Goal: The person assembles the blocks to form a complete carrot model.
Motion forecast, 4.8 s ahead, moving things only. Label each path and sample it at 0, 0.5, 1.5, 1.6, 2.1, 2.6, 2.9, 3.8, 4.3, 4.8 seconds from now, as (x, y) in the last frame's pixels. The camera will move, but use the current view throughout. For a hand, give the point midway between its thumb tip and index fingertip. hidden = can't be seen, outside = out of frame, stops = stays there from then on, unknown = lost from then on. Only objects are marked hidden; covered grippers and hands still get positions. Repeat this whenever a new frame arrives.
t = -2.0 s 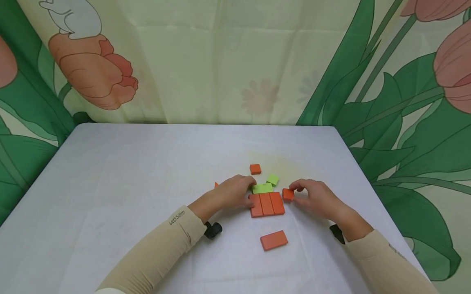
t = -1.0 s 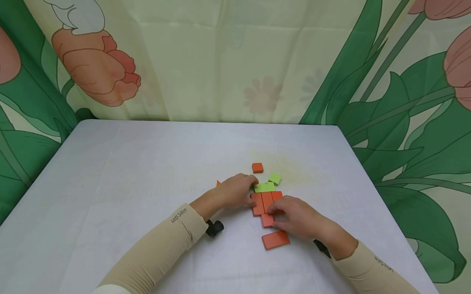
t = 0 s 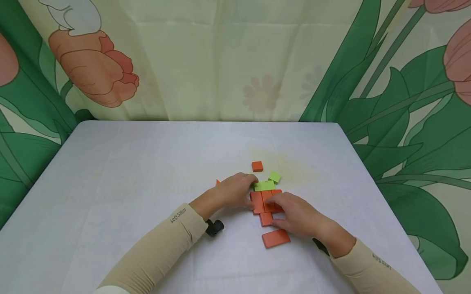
small orange square block: (257, 166) (257, 166) (260, 165) (260, 166) (260, 164) (273, 173) (279, 193) (279, 218) stops
right hand: (271, 214) (280, 182) (264, 163) (264, 162) (264, 163) (279, 175) (285, 194) (285, 220) stops

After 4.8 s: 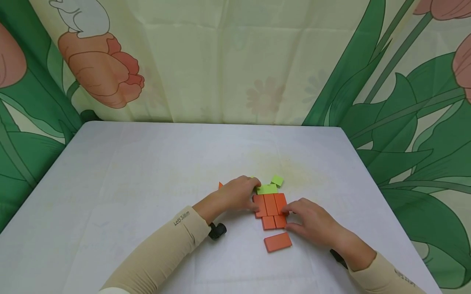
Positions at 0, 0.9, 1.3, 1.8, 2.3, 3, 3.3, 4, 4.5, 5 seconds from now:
orange triangular block: (220, 185) (220, 185) (220, 185) (220, 185) (220, 185) (220, 185) (220, 185) (225, 193) (230, 219) (257, 250)
right hand: (288, 222) (283, 240) (282, 243) (282, 237) (283, 232) (280, 213) (279, 212) stops

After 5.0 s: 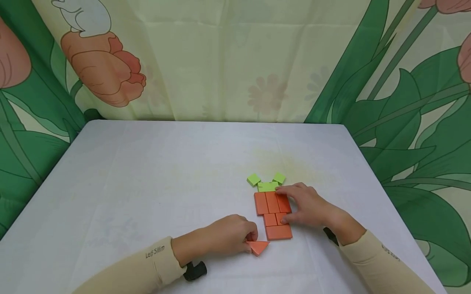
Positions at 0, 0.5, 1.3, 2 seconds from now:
orange triangular block: (258, 247) (270, 252) (280, 248) hidden
left hand: (253, 249) (267, 251) (278, 248) unknown

